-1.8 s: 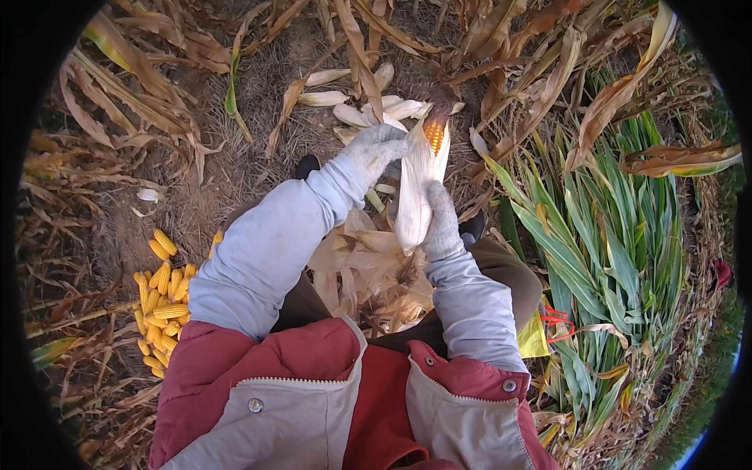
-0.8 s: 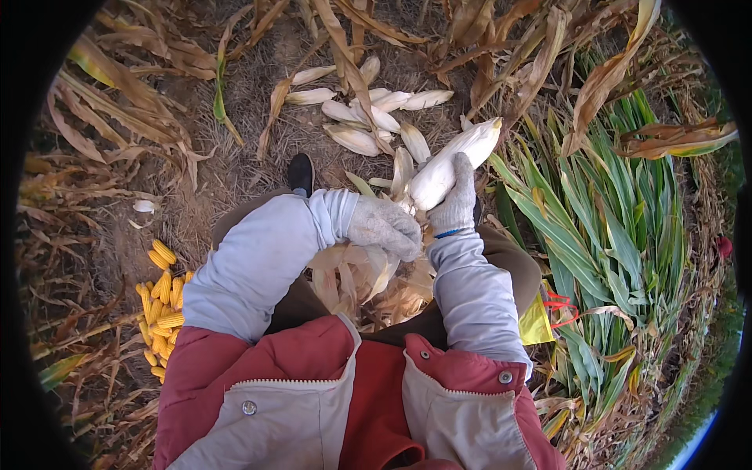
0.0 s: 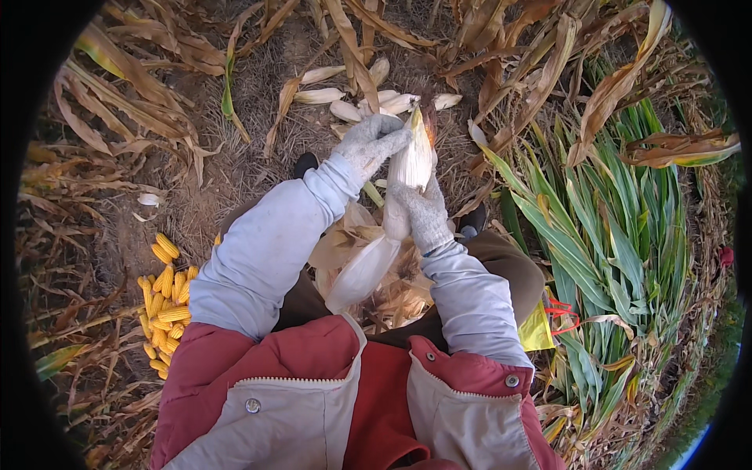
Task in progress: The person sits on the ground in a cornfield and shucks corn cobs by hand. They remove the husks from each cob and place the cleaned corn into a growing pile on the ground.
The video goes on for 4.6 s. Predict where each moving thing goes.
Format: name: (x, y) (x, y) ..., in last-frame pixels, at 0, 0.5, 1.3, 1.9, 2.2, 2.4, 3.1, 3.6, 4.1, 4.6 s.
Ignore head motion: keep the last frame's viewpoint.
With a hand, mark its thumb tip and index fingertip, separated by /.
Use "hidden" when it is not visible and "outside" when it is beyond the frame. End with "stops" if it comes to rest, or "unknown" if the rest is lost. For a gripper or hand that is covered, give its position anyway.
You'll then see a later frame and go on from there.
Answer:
ear of corn: (411, 167) (414, 169) (432, 165) (398, 166) (414, 162) (404, 168) (430, 166) (433, 165) (449, 164) (422, 167)
left hand: (407, 136)/(401, 132) (404, 149)/(402, 145) (403, 146)/(405, 150) (394, 120)/(385, 115) (392, 116)/(394, 114) (405, 125)/(398, 121) (393, 130)/(389, 134) (424, 177)/(416, 169) (404, 158)/(408, 158) (400, 154)/(398, 142)
right hand: (396, 186)/(410, 161) (440, 167)/(406, 158) (426, 173)/(426, 157) (384, 190)/(412, 156) (393, 183)/(410, 156) (391, 187)/(413, 156) (433, 169)/(421, 160) (429, 168)/(430, 157) (445, 164)/(446, 154) (410, 182)/(414, 158)

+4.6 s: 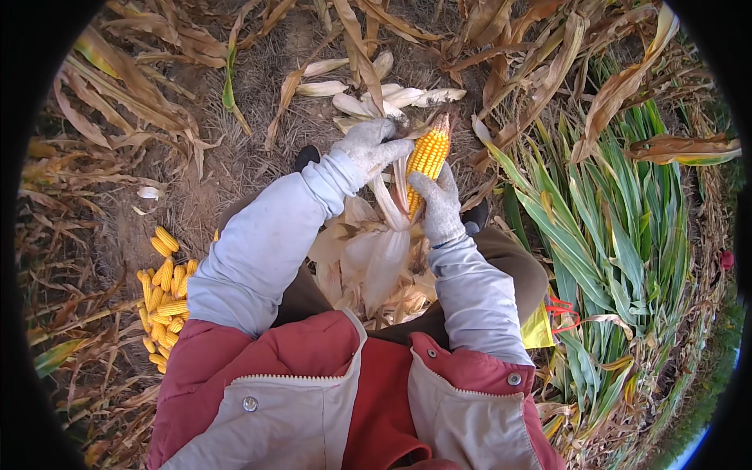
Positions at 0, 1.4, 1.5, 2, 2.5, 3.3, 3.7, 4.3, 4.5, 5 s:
ear of corn: (427, 162) (450, 166) (448, 170) (464, 177) (407, 187) (419, 174) (464, 177) stops
left hand: (405, 149)/(402, 137) (416, 151)/(428, 148) (396, 143)/(413, 140) (362, 141)/(351, 125) (421, 153)/(419, 129) (371, 113)/(387, 115) (389, 171)/(375, 159) (416, 178)/(405, 172) (428, 211)/(421, 181) (432, 212)/(441, 199)
right hand: (414, 177)/(419, 152) (441, 165)/(443, 156) (442, 163)/(449, 153) (459, 164)/(476, 151) (390, 201)/(403, 163) (395, 187)/(408, 162) (486, 162)/(479, 154) (499, 163)/(483, 160) (495, 163)/(481, 161) (478, 162)/(472, 158)

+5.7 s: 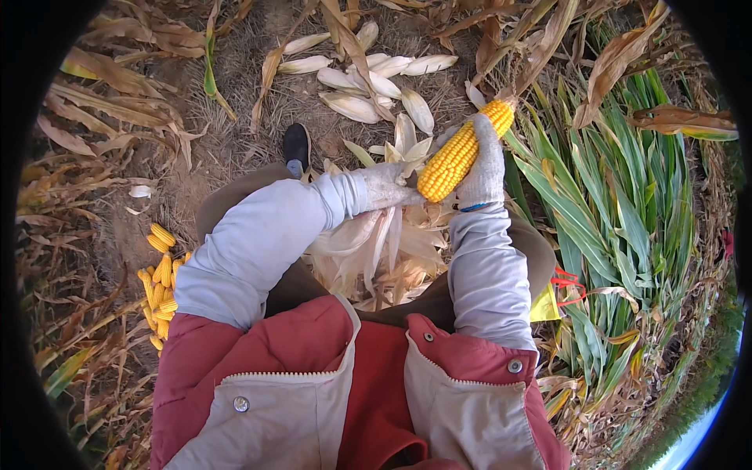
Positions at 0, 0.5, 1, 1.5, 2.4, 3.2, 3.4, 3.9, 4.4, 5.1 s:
ear of corn: (465, 150) (493, 150) (459, 142) (413, 179) hidden hidden hidden hidden hidden hidden
pile of loose corn husks: (378, 254) (378, 254) (378, 254) (378, 254) (378, 254) (378, 254) (378, 254) (417, 184) (388, 263) (378, 249)
left hand: (420, 191)/(414, 185) (386, 217)/(398, 202) (422, 165)/(420, 138) (398, 206)/(402, 190) (246, 119)/(253, 115) (391, 103)/(391, 101) (415, 119)/(417, 108) (412, 161)/(401, 150) (427, 246)/(429, 252) (369, 90)/(367, 74)
right hand: (483, 125)/(470, 123) (543, 138)/(508, 121) (494, 124)/(464, 117) (490, 119)/(482, 113) (454, 123)/(445, 122) (459, 206)/(456, 178) (461, 215)/(452, 184) (458, 224)/(454, 188) (441, 228)/(437, 193) (438, 215)/(435, 185)

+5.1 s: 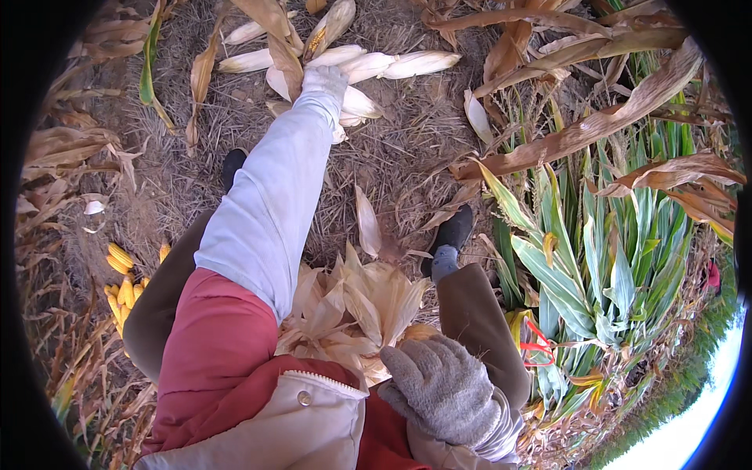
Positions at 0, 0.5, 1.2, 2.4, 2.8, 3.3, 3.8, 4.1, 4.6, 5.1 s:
ear of corn: (351, 100) (368, 171) (363, 373) (313, 355) (173, 419) (119, 388) (304, 381) (293, 398) (287, 400) (337, 385)
left hand: (340, 97)/(339, 75) (353, 181)/(340, 155) (362, 305)/(373, 285) (366, 294)/(345, 187) (103, 272)/(155, 144) (194, 263)/(141, 124) (319, 299)/(298, 209) (296, 252)/(290, 197) (222, 245)/(250, 224) (325, 283)/(322, 264)
right hand: (389, 388)/(392, 352) (386, 358)/(394, 323) (390, 263)/(431, 249) (381, 270)/(351, 237) (416, 316)/(366, 312) (529, 308)/(580, 272) (318, 287)/(316, 228) (298, 307)/(302, 247) (370, 300)/(306, 247) (420, 252)/(374, 201)

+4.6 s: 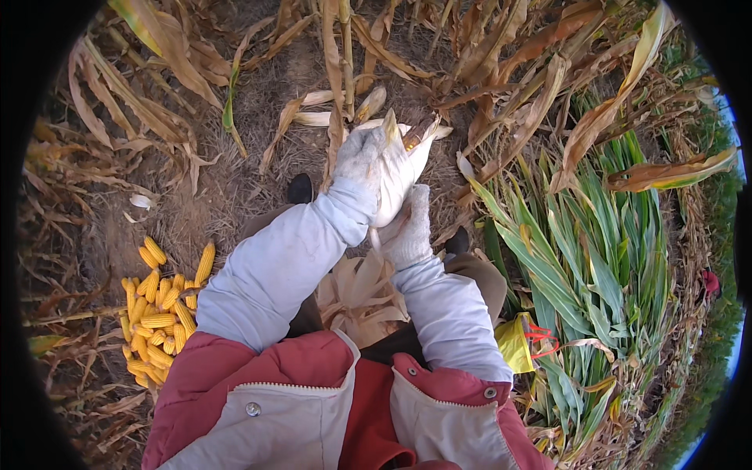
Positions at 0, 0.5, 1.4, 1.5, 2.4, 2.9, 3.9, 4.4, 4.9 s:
ear of corn: (403, 170) (413, 198) (425, 193) (419, 195) (403, 198) (411, 184) (407, 197) (398, 203) (403, 210)
left hand: (379, 133)/(387, 133) (408, 165)/(405, 161) (399, 181)/(403, 183) (397, 168)/(399, 168) (393, 159)/(400, 161) (372, 148)/(383, 150) (401, 175)/(392, 161) (388, 158)/(386, 158) (391, 159)/(404, 160)
right hand: (422, 187)/(390, 172) (442, 173)/(420, 158) (426, 188)/(425, 173) (417, 190)/(412, 178) (398, 204)/(397, 175) (413, 190)/(426, 163) (395, 191)/(400, 181) (389, 210)/(392, 186) (408, 217)/(383, 195)

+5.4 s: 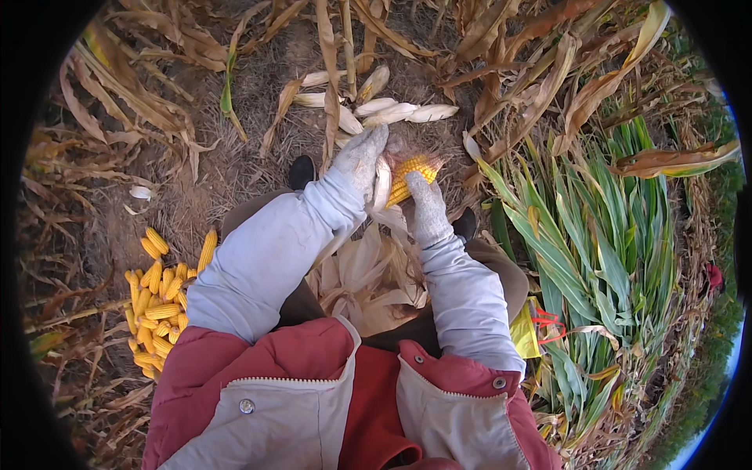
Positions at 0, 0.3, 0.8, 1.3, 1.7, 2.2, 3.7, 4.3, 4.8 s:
ear of corn: (409, 179) (420, 179) (449, 174) (447, 182) (453, 183) (464, 186) hidden hidden hidden
left hand: (380, 135)/(394, 137) (387, 139)/(402, 150) (405, 185)/(400, 157) (433, 221)/(434, 209) (423, 223)/(429, 215) (429, 195)/(422, 190) (203, 176)/(210, 168) (354, 105)/(345, 108) (318, 98)/(308, 91)
right hand: (410, 174)/(405, 157) (432, 162)/(426, 157) (474, 160)/(470, 155) (460, 164)/(463, 152) (461, 163)/(455, 152) (500, 163)/(471, 156) (383, 237)/(385, 213) (394, 220)/(396, 189) (411, 169)/(410, 148)

